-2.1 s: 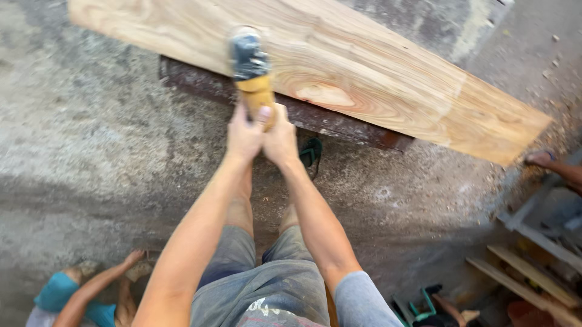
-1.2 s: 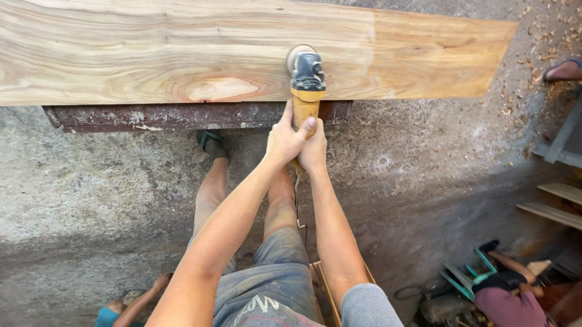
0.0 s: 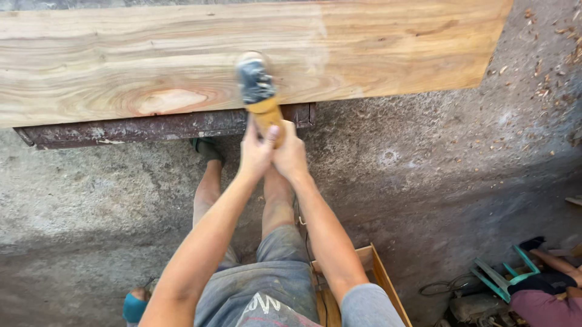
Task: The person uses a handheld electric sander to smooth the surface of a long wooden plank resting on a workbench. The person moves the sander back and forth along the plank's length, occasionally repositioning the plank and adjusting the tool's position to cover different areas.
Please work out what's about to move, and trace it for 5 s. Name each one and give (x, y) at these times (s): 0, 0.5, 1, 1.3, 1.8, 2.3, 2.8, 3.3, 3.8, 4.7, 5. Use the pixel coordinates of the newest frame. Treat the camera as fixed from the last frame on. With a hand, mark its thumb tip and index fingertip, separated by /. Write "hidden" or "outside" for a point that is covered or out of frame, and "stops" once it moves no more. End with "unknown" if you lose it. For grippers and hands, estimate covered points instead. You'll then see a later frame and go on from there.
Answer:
yellow and black electric sander: (262, 104) (282, 97) (128, 93) (213, 91) (295, 85) (331, 80) (244, 75) (107, 73) (105, 55) (335, 145) (288, 134)
long wooden plank: (191, 59) (191, 59) (191, 59) (191, 59) (191, 59) (191, 59) (191, 59) (191, 59) (191, 59) (191, 59) (207, 51)
left hand: (278, 125)/(257, 103) (285, 124)/(265, 100) (141, 113)/(141, 97) (223, 115)/(213, 97) (300, 113)/(279, 94) (337, 103)/(310, 83) (251, 104)/(230, 85) (114, 97)/(109, 83) (112, 81)/(106, 63) (29, 98)/(9, 109) (14, 94)/(26, 96)
right hand: (265, 136)/(278, 121) (275, 128)/(286, 122) (150, 129)/(168, 110) (214, 127)/(233, 112) (286, 116)/(298, 109) (319, 111)/(329, 107) (243, 113)/(257, 109) (118, 112)/(138, 99) (107, 96)/(130, 81) (306, 170)/(317, 161) (266, 165)/(276, 154)

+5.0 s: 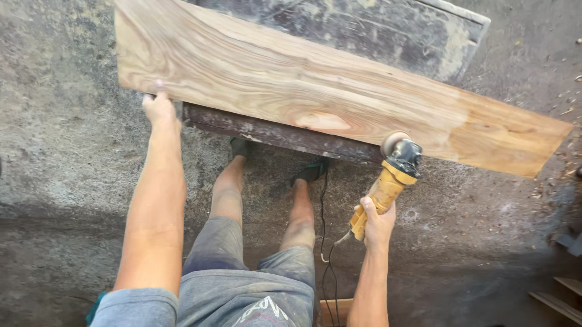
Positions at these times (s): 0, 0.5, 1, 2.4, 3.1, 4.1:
yellow and black electric sander: (395, 177) (331, 148) (373, 171) (316, 96) (320, 100) (349, 110)
long wooden plank: (341, 93) (293, 88) (262, 72) (224, 68) stops
left hand: (156, 81)/(159, 84) (112, 66)/(111, 71) (180, 57)/(145, 36) (326, 118)/(307, 100) (325, 122)/(309, 104) (312, 132)/(287, 87)
right hand: (366, 199)/(375, 191) (308, 178)/(320, 169) (348, 194)/(358, 188) (308, 123)/(323, 117) (303, 116)/(324, 109) (337, 129)/(356, 123)

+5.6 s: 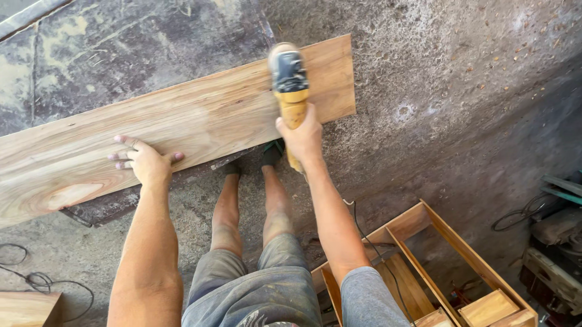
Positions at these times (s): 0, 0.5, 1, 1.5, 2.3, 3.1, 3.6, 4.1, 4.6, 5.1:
yellow and black electric sander: (292, 97) (347, 89) (350, 81) (350, 92) (218, 123) (371, 84) (271, 118) (261, 123) (356, 98) (259, 121)
left hand: (182, 156)/(113, 143) (180, 156)/(110, 141) (176, 155)/(104, 140) (172, 159)/(101, 141) (196, 140)/(133, 122) (200, 141)/(133, 123) (204, 135)/(140, 116) (195, 139)/(128, 121) stops
right hand: (277, 120)/(297, 106) (324, 110)/(347, 95) (330, 106)/(348, 94) (330, 114)/(348, 101) (213, 148)/(233, 126) (349, 107)/(367, 96) (263, 140)/(282, 120) (253, 145)/(271, 126) (335, 119)/(353, 108) (251, 145)/(270, 125)

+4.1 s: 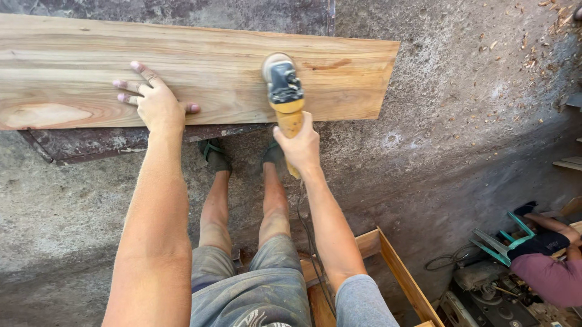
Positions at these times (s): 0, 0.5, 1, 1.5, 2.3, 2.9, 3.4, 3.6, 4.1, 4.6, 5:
yellow and black electric sander: (288, 107) (383, 108) (285, 105) (324, 109) (317, 105) (240, 91) (391, 93) (389, 100) (341, 117) (258, 123) (212, 140)
left hand: (200, 107)/(128, 64) (204, 108)/(134, 65) (203, 108)/(133, 66) (207, 110)/(138, 68) (208, 107)/(137, 65) (199, 106)/(136, 68) (201, 112)/(132, 69) (198, 112)/(127, 67) (192, 102)/(118, 58) (255, 146)/(239, 125) (224, 154)/(220, 136)
right hand: (274, 127)/(296, 113) (359, 123)/(375, 118) (272, 127)/(294, 113) (306, 128)/(326, 116) (299, 125)/(318, 114) (234, 117)/(257, 99) (367, 109)/(386, 100) (368, 117)/(384, 110) (322, 135)/(342, 123) (243, 145)/(267, 128) (217, 161)/(229, 136)

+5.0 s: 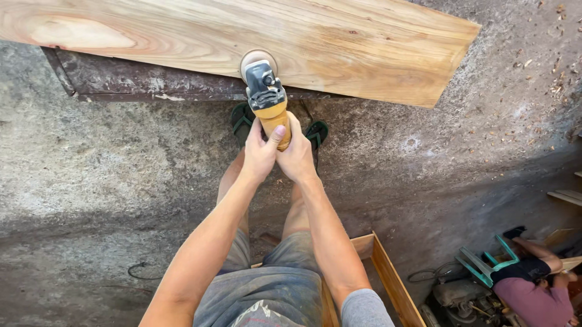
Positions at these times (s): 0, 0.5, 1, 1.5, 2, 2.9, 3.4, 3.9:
yellow and black electric sander: (271, 111) (308, 121) (350, 135) (352, 134) (394, 140) (402, 141) (377, 134) (336, 128)
left hand: (286, 127)/(277, 110) (317, 137)/(305, 121) (360, 151)/(344, 132) (371, 152)/(353, 134) (402, 158)/(382, 135) (406, 158)/(386, 132) (387, 152)/(366, 132) (346, 144)/(325, 124)
right hand: (271, 134)/(288, 110) (296, 147)/(319, 120) (334, 156)/(360, 137) (345, 156)/(365, 136) (378, 157)/(397, 146) (383, 156)/(398, 146) (363, 154)/(380, 140) (324, 152)/(344, 129)

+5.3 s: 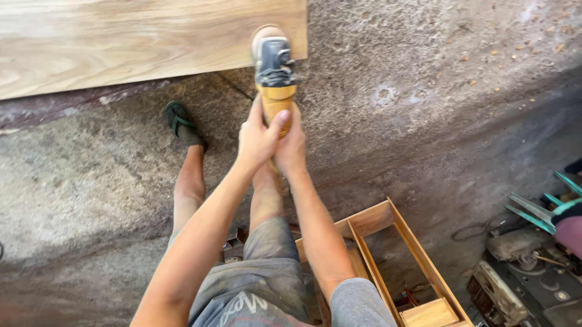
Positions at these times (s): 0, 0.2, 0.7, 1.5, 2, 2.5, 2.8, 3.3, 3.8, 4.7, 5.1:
yellow and black electric sander: (276, 93) (300, 92) (307, 97) (102, 104) (105, 101) (214, 92) (273, 85) (232, 82) (287, 82) (272, 88) (258, 79)
left hand: (291, 109)/(268, 84) (302, 112)/(278, 86) (304, 117)/(284, 92) (109, 119)/(116, 102) (112, 115)/(121, 100) (222, 111)/(209, 92) (280, 104)/(258, 83) (250, 98)/(234, 83) (298, 99)/(270, 77) (286, 104)/(259, 82) (277, 94)/(251, 73)
right hand: (269, 121)/(292, 99) (278, 118)/(297, 99) (288, 122)/(297, 109) (118, 139)/(130, 101) (128, 133)/(141, 100) (207, 125)/(230, 98) (261, 118)/(282, 99) (241, 116)/(259, 91) (275, 112)/(294, 95) (263, 115)/(282, 98) (258, 109)/(276, 89)

